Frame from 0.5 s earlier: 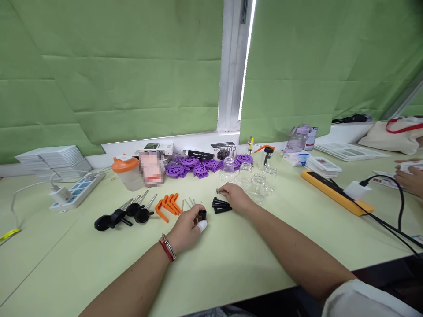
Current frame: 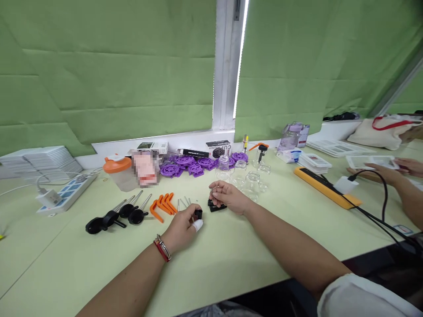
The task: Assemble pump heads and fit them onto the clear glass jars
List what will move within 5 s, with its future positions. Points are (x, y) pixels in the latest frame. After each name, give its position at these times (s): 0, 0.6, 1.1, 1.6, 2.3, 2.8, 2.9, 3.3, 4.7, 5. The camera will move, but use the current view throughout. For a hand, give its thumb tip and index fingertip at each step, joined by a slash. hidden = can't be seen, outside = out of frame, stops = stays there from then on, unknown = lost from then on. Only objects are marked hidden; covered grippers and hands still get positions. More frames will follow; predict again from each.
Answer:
black plastic pump spout: (198, 214) (199, 214) (200, 217) (195, 216) (182, 235) (177, 237) (177, 237) (177, 237) hidden hidden
black plastic pump spout: hidden hidden hidden hidden hidden hidden (211, 205) (212, 214) (197, 219) (197, 219)
small metal spring: (212, 193) (205, 204) (203, 205) hidden hidden hidden hidden hidden hidden hidden
left hand: (201, 221)/(202, 215) (202, 222)/(203, 214) (202, 223)/(203, 220) (201, 220)/(203, 216) (186, 224)/(181, 226) (181, 221)/(175, 225) (181, 221)/(175, 225) (193, 215)/(192, 212) (205, 222)/(203, 222) (205, 222)/(203, 222)
right hand: (213, 194)/(211, 188) (208, 203)/(205, 203) (202, 211)/(202, 204) (201, 215)/(199, 215) (184, 247)/(187, 229) (202, 218)/(203, 212) (212, 213)/(211, 209) (216, 218)/(214, 215) (216, 207)/(213, 200) (217, 200)/(215, 198)

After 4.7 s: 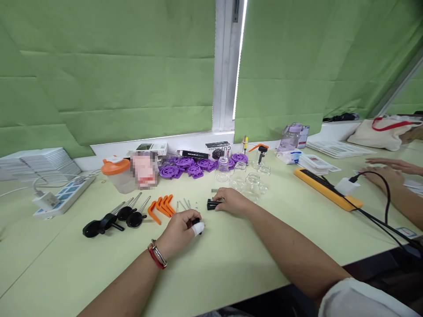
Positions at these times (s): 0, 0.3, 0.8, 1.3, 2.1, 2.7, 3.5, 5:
small metal spring: hidden hidden hidden hidden hidden hidden (214, 190) (197, 209)
right hand: (216, 209)/(213, 202) (217, 202)/(214, 200) (214, 197)/(211, 200) (213, 199)/(210, 202) (211, 199)/(209, 202) (202, 208)/(199, 211) (219, 191)/(214, 191) (198, 213)/(196, 205)

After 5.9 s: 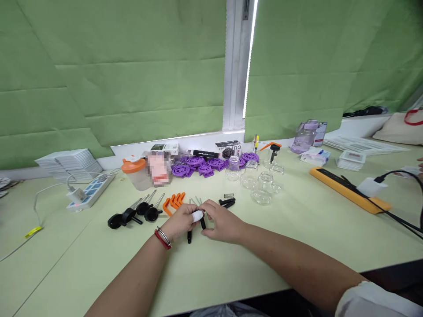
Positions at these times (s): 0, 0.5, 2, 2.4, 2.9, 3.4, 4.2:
left hand: (207, 215)/(203, 220) (192, 201)/(193, 204) (215, 224)/(220, 225) (210, 221)/(208, 227) (211, 222)/(207, 228) (212, 223)/(208, 229) (210, 227)/(211, 225)
right hand: (205, 234)/(197, 214) (198, 246)/(199, 218) (219, 227)/(217, 226) (235, 194)/(230, 194) (231, 202)/(228, 204) (228, 200)/(224, 202) (217, 207)/(214, 208)

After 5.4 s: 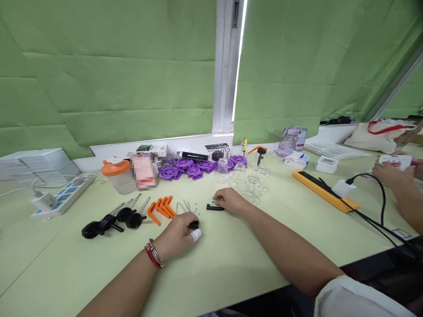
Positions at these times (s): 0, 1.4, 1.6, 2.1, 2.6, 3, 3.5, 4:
black plastic pump spout: (194, 225) (191, 228) (190, 230) (189, 234) (189, 238) stops
black plastic pump spout: (215, 208) (215, 208) (215, 208) (215, 208) (213, 209) (206, 211) (198, 226) (196, 226)
left hand: (199, 231)/(199, 230) (197, 223)/(200, 222) (197, 221)/(199, 219) (184, 211)/(189, 212) (187, 210)/(190, 213) (193, 216)/(196, 206) (201, 227)/(200, 230) (201, 230)/(198, 229)
right hand: (218, 203)/(215, 201) (199, 244)/(190, 218) (198, 238)/(189, 215) (191, 249)/(190, 222) (214, 215)/(215, 204) (212, 216)/(211, 215) (214, 204)/(210, 202) (212, 205)/(211, 208)

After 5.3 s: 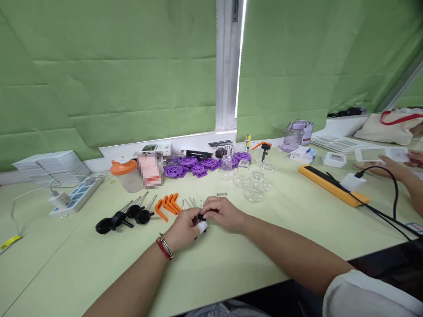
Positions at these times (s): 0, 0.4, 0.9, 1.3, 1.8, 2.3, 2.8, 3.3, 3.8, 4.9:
black plastic pump spout: (202, 218) (203, 218) (202, 218) (202, 218) (200, 218) (205, 220) (206, 226) (200, 231) hidden hidden
small metal spring: (222, 194) (221, 193) (210, 198) (203, 207) hidden hidden hidden hidden hidden hidden
left hand: (206, 224)/(206, 224) (207, 225)/(205, 224) (207, 224)/(206, 223) (204, 224)/(206, 222) (204, 222)/(205, 221) (199, 217)/(202, 217) (186, 203)/(188, 202) (185, 203)/(187, 202) (181, 203)/(184, 198) (185, 207)/(187, 202)
right hand: (203, 216)/(200, 218) (222, 194)/(218, 194) (211, 198)/(207, 192) (207, 211)/(203, 207) (207, 228)/(197, 217) (204, 234)/(199, 216) (196, 222)/(203, 218) (195, 220)/(198, 219) (177, 243)/(173, 228) (215, 205)/(209, 195)

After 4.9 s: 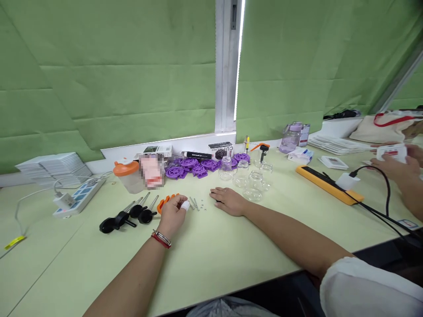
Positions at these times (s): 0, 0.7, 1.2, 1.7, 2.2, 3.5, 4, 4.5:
black pump cap with metal tube: (146, 217) (146, 217) (146, 217) (146, 217) (147, 215) (153, 207) (179, 198) (183, 209)
orange plastic lever: (178, 199) (178, 199) (178, 199) (178, 199) (178, 199) (194, 182) (214, 179) (212, 181)
left hand: (187, 206)/(188, 201) (189, 205)/(190, 203) (189, 207)/(191, 204) (152, 193)/(150, 192) (146, 217)/(140, 225) (147, 210)/(151, 206) (175, 202)/(178, 198) (188, 215)/(191, 198)

